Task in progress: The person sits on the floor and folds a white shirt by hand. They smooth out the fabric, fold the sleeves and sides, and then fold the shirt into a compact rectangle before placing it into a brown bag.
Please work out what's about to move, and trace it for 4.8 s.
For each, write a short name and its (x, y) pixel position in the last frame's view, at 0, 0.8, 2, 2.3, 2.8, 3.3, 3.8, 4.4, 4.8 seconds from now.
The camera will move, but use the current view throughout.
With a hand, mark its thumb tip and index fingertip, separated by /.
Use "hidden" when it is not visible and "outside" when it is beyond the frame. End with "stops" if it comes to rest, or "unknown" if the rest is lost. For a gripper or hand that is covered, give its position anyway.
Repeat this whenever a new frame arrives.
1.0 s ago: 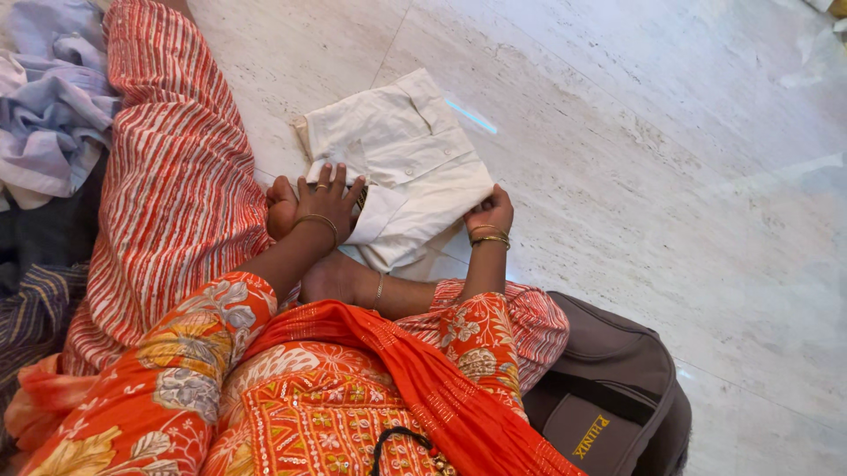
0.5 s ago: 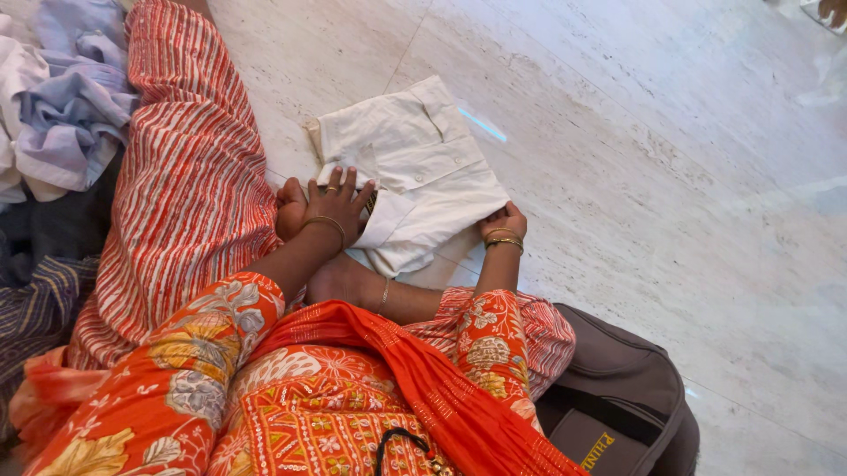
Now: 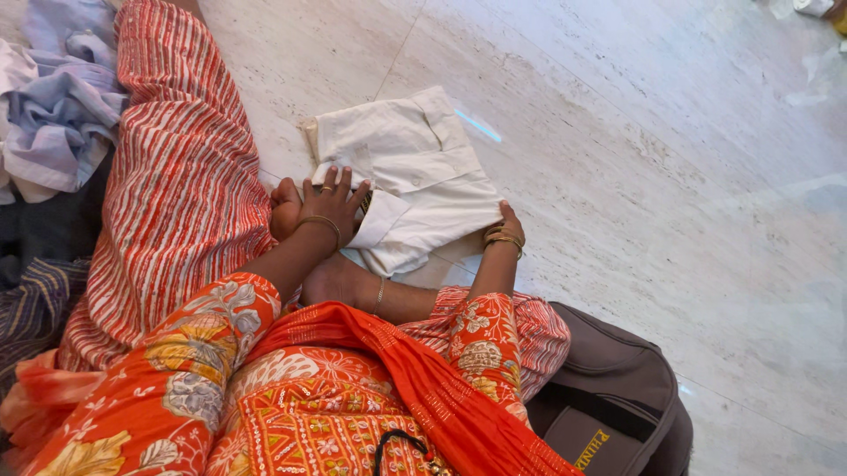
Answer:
folded white shirt: (402, 180) (403, 179) (399, 174) (397, 173) (397, 175) (407, 182) (416, 198) (416, 205) (415, 233)
left hand: (359, 220)/(367, 180) (365, 223)/(365, 180) (381, 218)/(366, 180) (380, 219)/(365, 182) (370, 221)/(357, 197) (376, 202)/(352, 174) (359, 196)/(336, 176) (377, 197)/(357, 197) (382, 228)/(375, 212)
right hand: (506, 196)/(503, 203) (474, 202)/(476, 218) (449, 219)/(457, 225) (447, 242)/(459, 250) (454, 249)/(466, 243) (460, 227)/(482, 237) (451, 236)/(473, 240) (458, 226)/(459, 231) (439, 273)/(445, 258)

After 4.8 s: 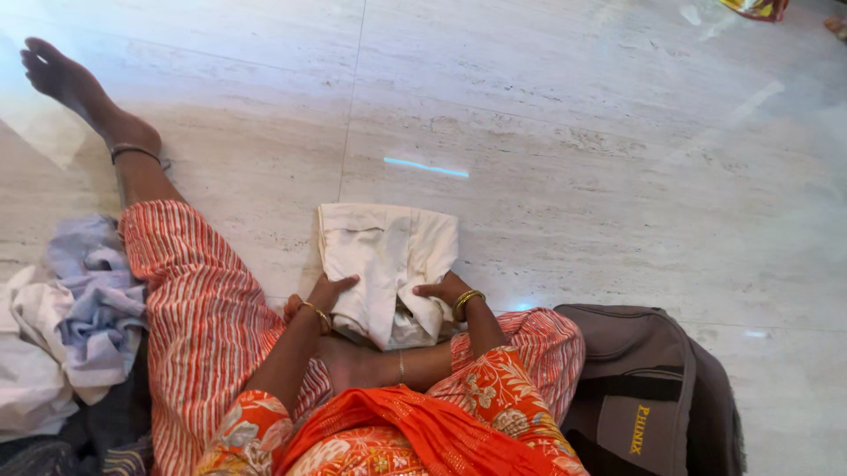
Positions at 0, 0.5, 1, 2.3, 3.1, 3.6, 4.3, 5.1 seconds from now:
folded white shirt: (386, 268) (439, 310) (620, 336) (671, 403) (671, 448) (667, 445) (647, 463) (613, 437)
left hand: (357, 276)/(351, 267) (425, 322)/(414, 285) (606, 387)/(600, 322) (645, 429)/(638, 379) (631, 474)/(664, 456) outside (641, 470)/(619, 438) outside/(653, 474)
right hand: (416, 291)/(422, 278) (455, 325)/(465, 289) (638, 392)/(646, 364) (660, 428)/(657, 399) (692, 434)/(688, 404) (690, 419)/(684, 398) (664, 438)/(694, 432) (644, 421)/(653, 408)

